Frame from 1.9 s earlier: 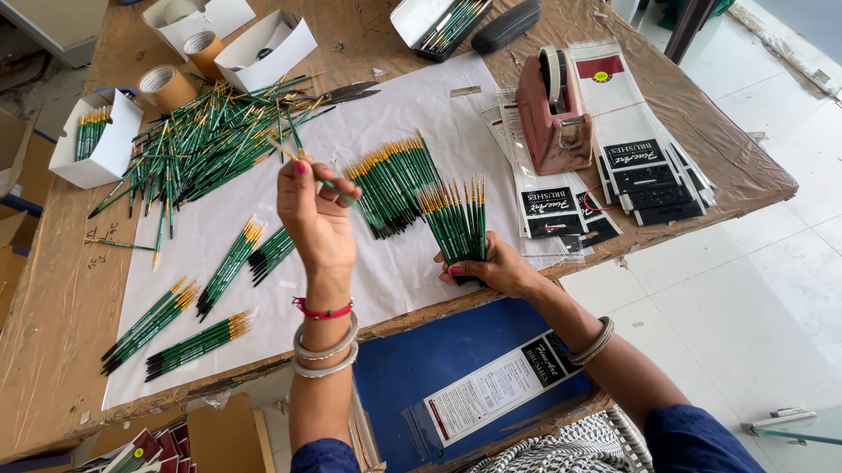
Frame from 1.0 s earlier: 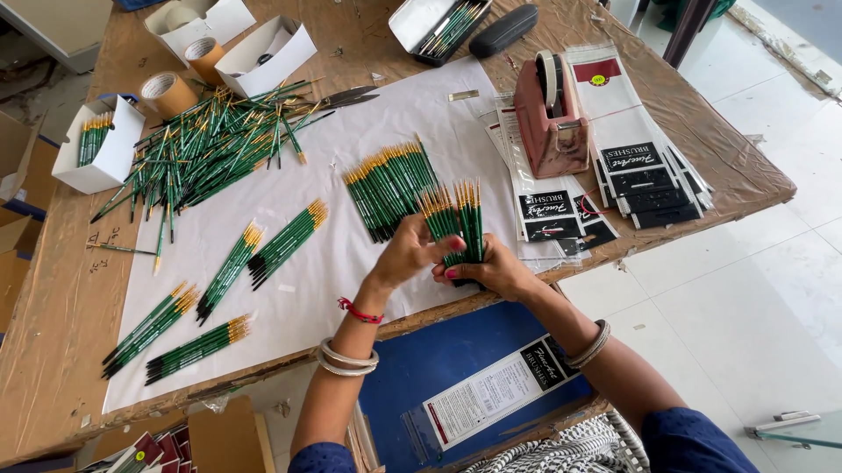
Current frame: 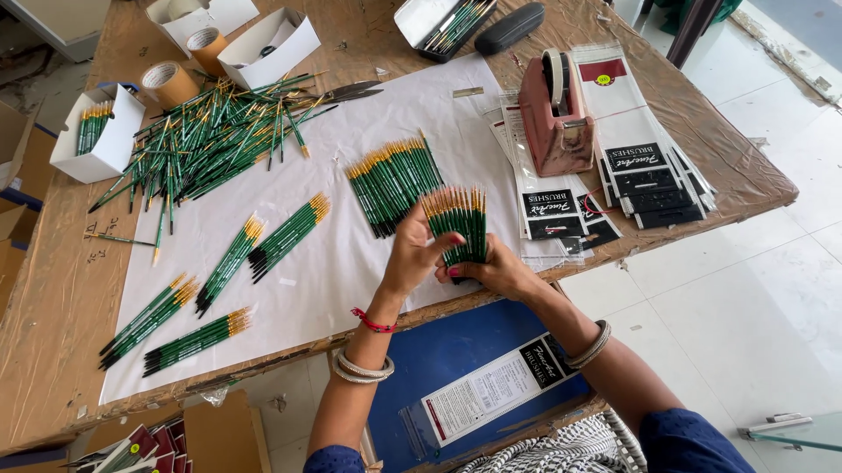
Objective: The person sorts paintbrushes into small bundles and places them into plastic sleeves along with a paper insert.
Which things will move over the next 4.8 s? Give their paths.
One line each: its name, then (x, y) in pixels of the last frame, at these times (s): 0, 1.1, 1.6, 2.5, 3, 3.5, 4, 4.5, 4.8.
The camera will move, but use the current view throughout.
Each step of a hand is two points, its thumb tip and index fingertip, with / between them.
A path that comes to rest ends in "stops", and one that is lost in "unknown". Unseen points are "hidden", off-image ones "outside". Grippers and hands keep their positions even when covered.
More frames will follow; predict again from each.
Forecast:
bundle of green paintbrushes: (459, 233) (451, 233) (442, 230) (393, 257) (305, 280) (313, 271) (307, 273) (295, 273) (295, 273)
bundle of green paintbrushes: hidden hidden hidden hidden hidden (448, 175) (452, 149) (474, 213) (463, 218)
left hand: (458, 238)/(458, 199) (455, 219)/(453, 226) (452, 216)/(455, 220) (406, 256)/(397, 275) (333, 276)/(292, 274) (336, 274)/(297, 271) (335, 271)/(292, 264) (417, 241)/(418, 215) (469, 235)/(479, 222)
right hand: (450, 271)/(442, 264) (450, 267)/(439, 254) (450, 266)/(440, 252) (456, 270)/(434, 251) (455, 232)/(448, 233) (434, 168)/(443, 161) (444, 153)/(459, 150) (456, 239)/(448, 246) (458, 252)/(453, 244)

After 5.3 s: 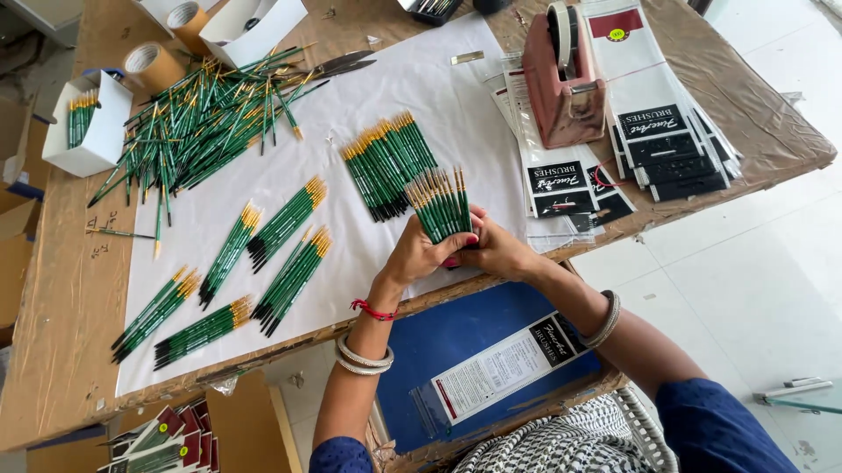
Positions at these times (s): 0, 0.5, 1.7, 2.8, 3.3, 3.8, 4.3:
bundle of green paintbrushes: (443, 214) (438, 218) (441, 235) (447, 224) (434, 215) (436, 211) (414, 262)
left hand: (475, 238)/(478, 226) (471, 241)/(480, 222) (361, 182)/(366, 175) (433, 208)/(435, 208) (445, 200)/(444, 217) (458, 205)/(456, 206) (438, 230)/(426, 256)
right hand: (450, 262)/(443, 230) (448, 261)/(440, 256) (444, 274)/(427, 267) (445, 261)/(429, 254) (451, 260)/(440, 251) (456, 261)/(444, 248) (454, 284)/(426, 244)

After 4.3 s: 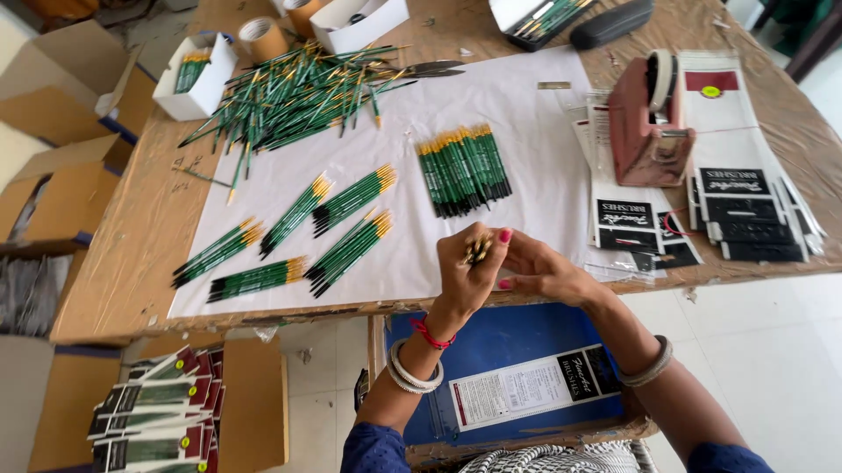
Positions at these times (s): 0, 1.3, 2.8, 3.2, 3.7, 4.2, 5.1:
bundle of green paintbrushes: (474, 255) (399, 255) (393, 251) stops
bundle of green paintbrushes: hidden (510, 155) (510, 223) (517, 225) (517, 222) (541, 201) (521, 217)
single green paintbrush: hidden hidden hidden hidden (468, 224) (413, 133) hidden
left hand: (509, 229)/(489, 251) (428, 270)/(394, 241) (514, 241)/(506, 232) (498, 209)/(490, 202) (502, 209)/(497, 209) (439, 157)/(447, 141) (508, 203)/(503, 203)
right hand: (504, 286)/(485, 243) (497, 145)/(511, 151) (500, 264)/(493, 259) (501, 260)/(492, 249) (501, 265)/(489, 251) (516, 234)/(503, 223) (498, 255)/(490, 240)

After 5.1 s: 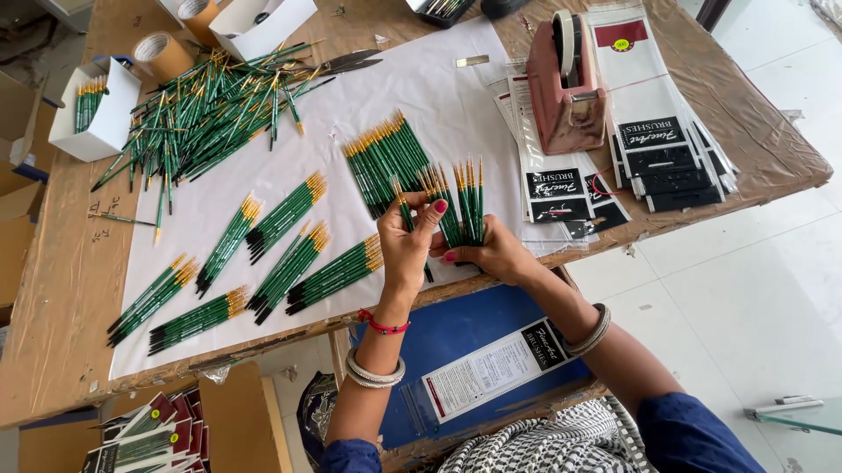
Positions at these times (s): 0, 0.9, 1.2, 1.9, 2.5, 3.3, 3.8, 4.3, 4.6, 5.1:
bundle of green paintbrushes: (458, 214) (449, 215) (444, 213) (439, 215) (429, 211) (439, 244) (430, 233) (427, 220) (421, 216) (407, 244)
bundle of green paintbrushes: hidden hidden hidden hidden hidden hidden (428, 138) (481, 123) (491, 177) (428, 208)
left hand: (440, 205)/(435, 204) (416, 194)/(423, 182) (460, 203)/(455, 195) (430, 196)/(436, 194) (438, 195)/(444, 189) (468, 255)/(427, 241) (457, 246)/(425, 226) (452, 231)/(423, 213) (436, 216)/(414, 195) (444, 232)/(449, 224)
right hand: (445, 257)/(434, 243) (447, 254)/(435, 235) (446, 255)/(437, 246) (446, 248)/(435, 243) (452, 241)/(436, 237) (437, 165)/(451, 165) (413, 140)/(434, 126) (459, 143)/(457, 149) (462, 216)/(453, 218) (430, 249)/(429, 247)

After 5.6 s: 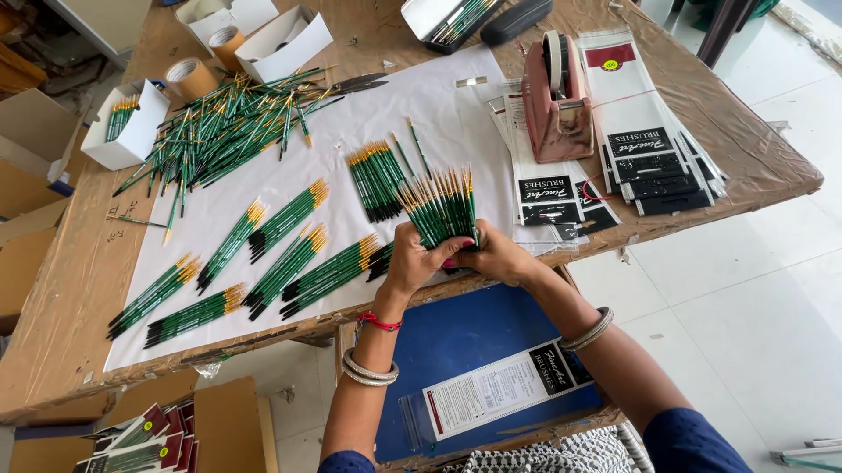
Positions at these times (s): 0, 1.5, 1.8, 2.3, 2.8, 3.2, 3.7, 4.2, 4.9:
left hand: (468, 240)/(466, 231) (427, 209)/(421, 207) (421, 204)/(418, 203) (415, 195)/(419, 188) (437, 201)/(442, 196) (443, 201)/(446, 193) (440, 194)/(446, 198) (455, 196)/(456, 195) (468, 203)/(463, 195)

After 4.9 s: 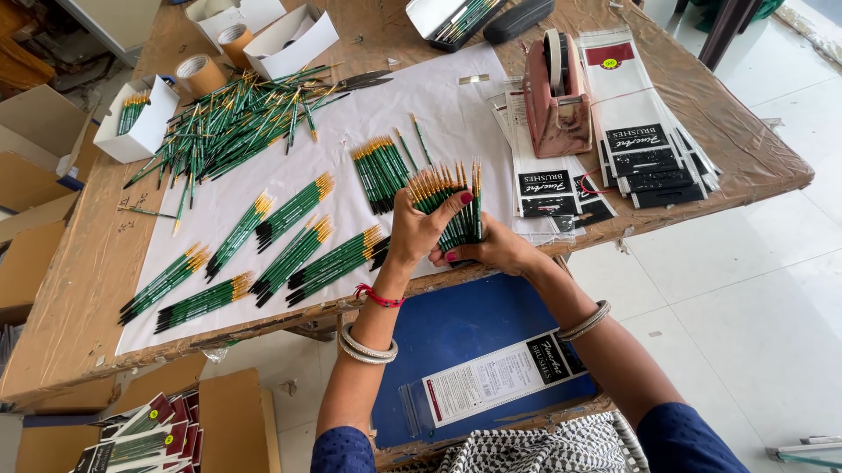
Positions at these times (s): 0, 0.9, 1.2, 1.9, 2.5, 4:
bundle of green paintbrushes: (450, 210) (451, 209) (452, 209) (452, 215) (482, 200) (472, 194)
single green paintbrush: hidden hidden hidden (335, 156) (295, 178) hidden
left hand: (469, 197)/(464, 189) (471, 201)/(469, 195) (471, 199)/(468, 197) (381, 122)/(386, 127) (319, 179)/(328, 169) (454, 182)/(452, 187)
right hand: (447, 255)/(435, 238) (448, 254)/(436, 233) (450, 252)/(439, 228) (451, 260)/(438, 249) (469, 236)/(456, 234) (462, 239)/(446, 225)

